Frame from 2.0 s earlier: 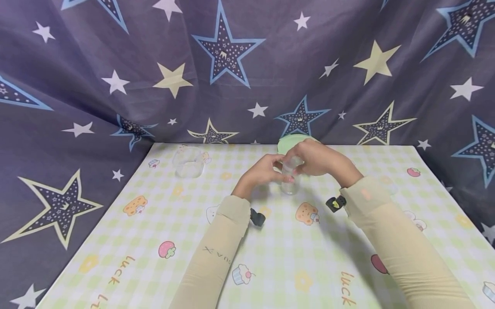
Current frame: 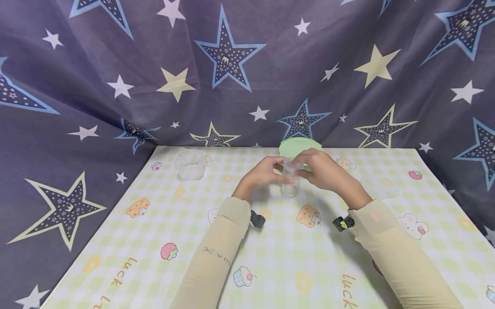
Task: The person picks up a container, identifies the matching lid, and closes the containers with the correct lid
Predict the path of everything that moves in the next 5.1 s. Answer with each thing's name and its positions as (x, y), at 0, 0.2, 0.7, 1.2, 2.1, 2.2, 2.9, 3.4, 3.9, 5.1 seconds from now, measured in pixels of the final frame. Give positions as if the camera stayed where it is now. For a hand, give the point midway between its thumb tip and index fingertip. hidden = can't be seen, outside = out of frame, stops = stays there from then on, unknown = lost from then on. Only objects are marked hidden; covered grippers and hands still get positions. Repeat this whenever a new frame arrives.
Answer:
small clear cylindrical jar: (289, 183) (285, 181) (272, 174) (265, 156) (264, 150) stops
small round translucent lid: (290, 164) (286, 161) (272, 155) (264, 140) (264, 136) stops
left hand: (287, 173) (284, 171) (269, 163) (261, 148) (261, 142) (261, 142) (260, 143) (250, 142) (228, 138) (181, 154)
right hand: (286, 169) (285, 168) (272, 162) (264, 147) (263, 140) stops

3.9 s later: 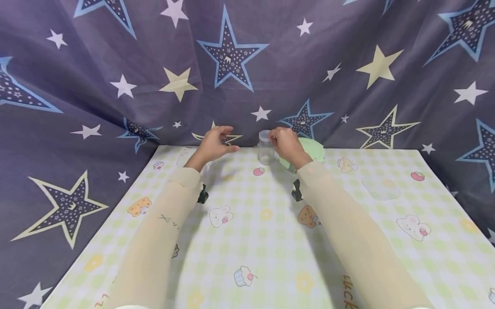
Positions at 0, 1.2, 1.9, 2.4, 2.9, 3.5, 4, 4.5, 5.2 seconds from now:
clear square container: (185, 159) (185, 159) (191, 165) (192, 165) (195, 164) (214, 164) (233, 167) (251, 172) (264, 176)
left hand: (230, 138) (183, 154) (182, 159) (185, 161) (188, 161) (207, 158) (226, 160) (243, 165) (257, 170)
right hand: (264, 138) (264, 139) (264, 139) (264, 139) (264, 140) (264, 140) (264, 139) (265, 138) (279, 143)

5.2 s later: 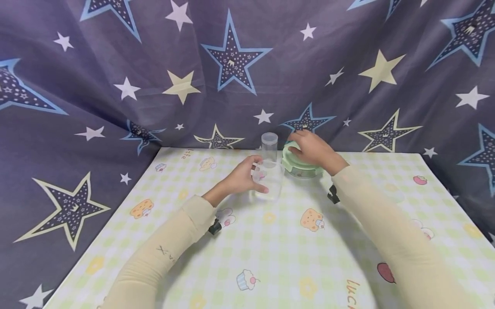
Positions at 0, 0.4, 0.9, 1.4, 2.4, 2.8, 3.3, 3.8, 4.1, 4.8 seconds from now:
clear square container: (268, 179) (274, 183) (285, 185) (295, 187) stops
clear square lid: (384, 192) (384, 192) (384, 192) (384, 192) (384, 192) (383, 191) (380, 186) (373, 176) (370, 164) (350, 144)
left hand: (259, 173) (265, 176) (276, 178) (286, 181) stops
right hand: (281, 146) (299, 151) (329, 157) (356, 166) unknown

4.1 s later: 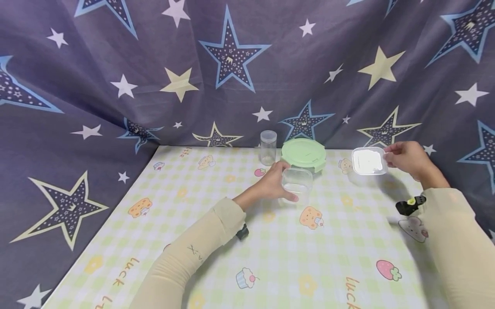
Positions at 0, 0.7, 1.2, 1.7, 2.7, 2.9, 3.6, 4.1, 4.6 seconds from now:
clear square lid: (370, 161) (350, 142) (328, 140) (312, 145) (298, 149) (296, 149) (298, 144) (299, 149) (297, 155)
left hand: (287, 181) (287, 181) (287, 172) (279, 145) (279, 145) (279, 146) (276, 141) (282, 143) (280, 150)
right hand: (375, 153) (359, 135) (336, 133) (320, 137) (305, 142) (304, 143) (307, 143) (302, 151) (302, 155)

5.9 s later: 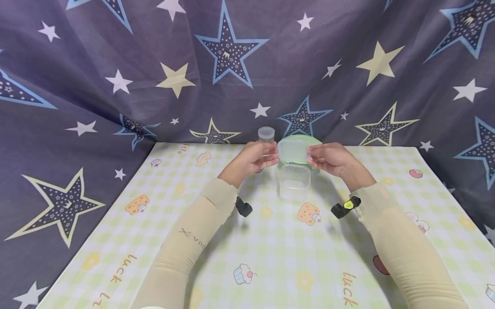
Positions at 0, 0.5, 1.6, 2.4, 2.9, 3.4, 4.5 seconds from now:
clear square lid: (294, 152) (292, 162) (296, 176) stops
left hand: (271, 146) (272, 158) (278, 171) (278, 171) (278, 171) (279, 172) (283, 174)
right hand: (300, 152) (297, 162) (302, 171) (303, 173) (303, 174) (304, 174) (299, 177)

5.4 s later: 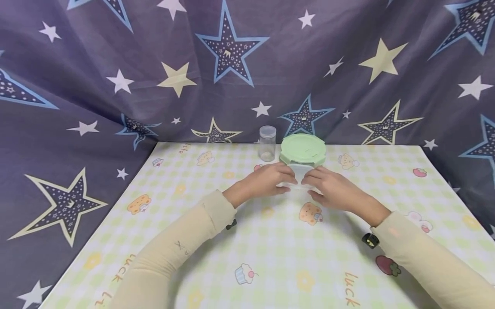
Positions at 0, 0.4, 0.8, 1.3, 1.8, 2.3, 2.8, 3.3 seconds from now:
clear square container: (299, 187) (311, 187) (326, 186) (339, 183) (348, 175) (351, 166) (349, 165) hidden
clear square lid: (299, 174) (311, 174) (327, 174) (341, 172) (349, 163) (352, 154) (350, 151) hidden
left hand: (286, 187) (298, 187) (312, 187) (325, 183) (334, 173) (336, 163) (336, 160) unknown
right hand: (299, 188) (311, 187) (326, 188) (338, 183) (349, 173) (351, 163) (352, 160) unknown

